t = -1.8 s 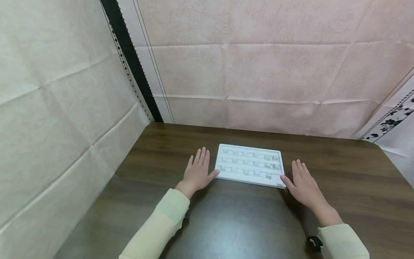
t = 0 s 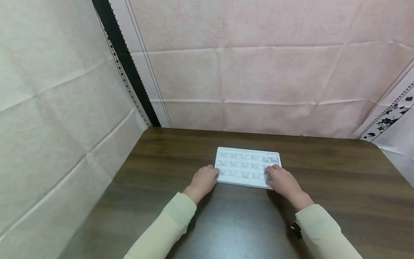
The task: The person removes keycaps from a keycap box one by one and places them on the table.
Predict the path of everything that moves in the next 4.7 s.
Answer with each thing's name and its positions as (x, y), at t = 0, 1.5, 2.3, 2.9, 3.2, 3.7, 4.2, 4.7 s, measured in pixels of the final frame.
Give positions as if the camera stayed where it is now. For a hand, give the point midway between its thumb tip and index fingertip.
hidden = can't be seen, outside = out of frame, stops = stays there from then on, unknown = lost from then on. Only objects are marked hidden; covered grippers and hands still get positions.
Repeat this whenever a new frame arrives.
white keycap: (268, 176) (298, 185) stops
right hand: (265, 176) (297, 185) (290, 175) (263, 172) (254, 173) stops

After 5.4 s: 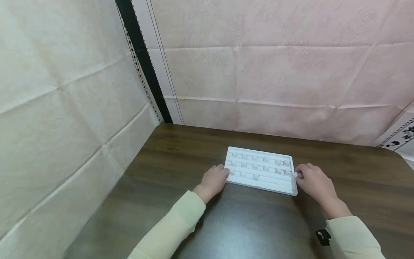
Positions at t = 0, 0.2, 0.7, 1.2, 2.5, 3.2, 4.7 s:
white keycap: (298, 175) (302, 179) (304, 185) stops
white keycap: (256, 176) (256, 176) (256, 176) (256, 176) (256, 176) (257, 176) (289, 173)
right hand: (294, 176) (299, 181) (302, 186) (301, 184) (269, 172) (254, 174) (285, 171)

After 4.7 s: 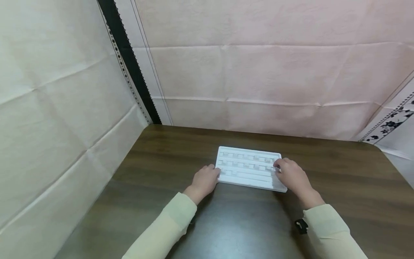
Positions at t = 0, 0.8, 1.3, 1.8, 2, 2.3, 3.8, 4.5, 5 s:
white keycap: (278, 170) (303, 177) (304, 179) (303, 179) hidden hidden (303, 179) stops
white keycap: (234, 173) (234, 173) (234, 173) (234, 173) (234, 173) (234, 173) (235, 172) (234, 172) (248, 168)
right hand: (274, 169) (300, 177) (302, 181) (302, 176) (296, 172) (288, 170) (234, 169) (234, 170) (246, 166)

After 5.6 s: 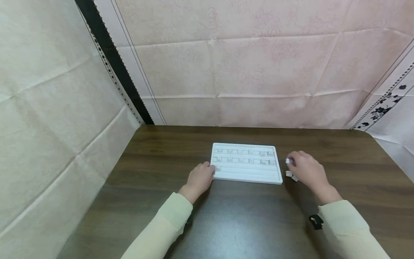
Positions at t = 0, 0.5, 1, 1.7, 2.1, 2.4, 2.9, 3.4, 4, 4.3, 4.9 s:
white keycap: (288, 160) (305, 175) (305, 177) stops
white keycap: (218, 168) (218, 168) (218, 168) (218, 168) (218, 168) (218, 168) (218, 168) (218, 169) (218, 168) (223, 164) (243, 160)
right hand: (287, 162) (303, 175) (302, 179) (288, 164) (261, 160) (247, 161) (225, 163) (215, 165) (216, 165) (221, 162) (241, 159)

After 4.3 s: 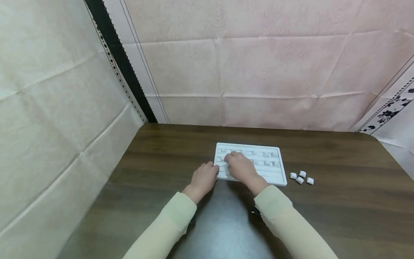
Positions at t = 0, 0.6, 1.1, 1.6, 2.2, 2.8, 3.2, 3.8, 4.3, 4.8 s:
white keycap: (227, 164) (247, 160) (274, 165) (292, 173) (293, 180) stops
right hand: (225, 162) (246, 160) (270, 165) (289, 173) (290, 180) (293, 174) (288, 170) (278, 165) (273, 164) (273, 164)

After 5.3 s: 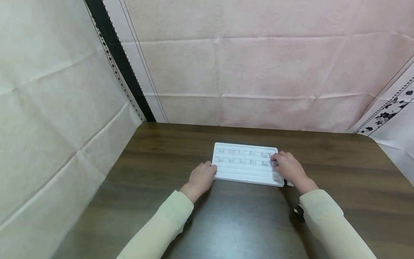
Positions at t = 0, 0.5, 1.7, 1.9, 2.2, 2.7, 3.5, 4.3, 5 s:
white keycap: (274, 163) (283, 162) (292, 167) (292, 167) (293, 167) (293, 167) (293, 167) (293, 167) hidden
right hand: (272, 164) (280, 163) (289, 166) (290, 166) (289, 165) (281, 161) (262, 161) (261, 164) (266, 162)

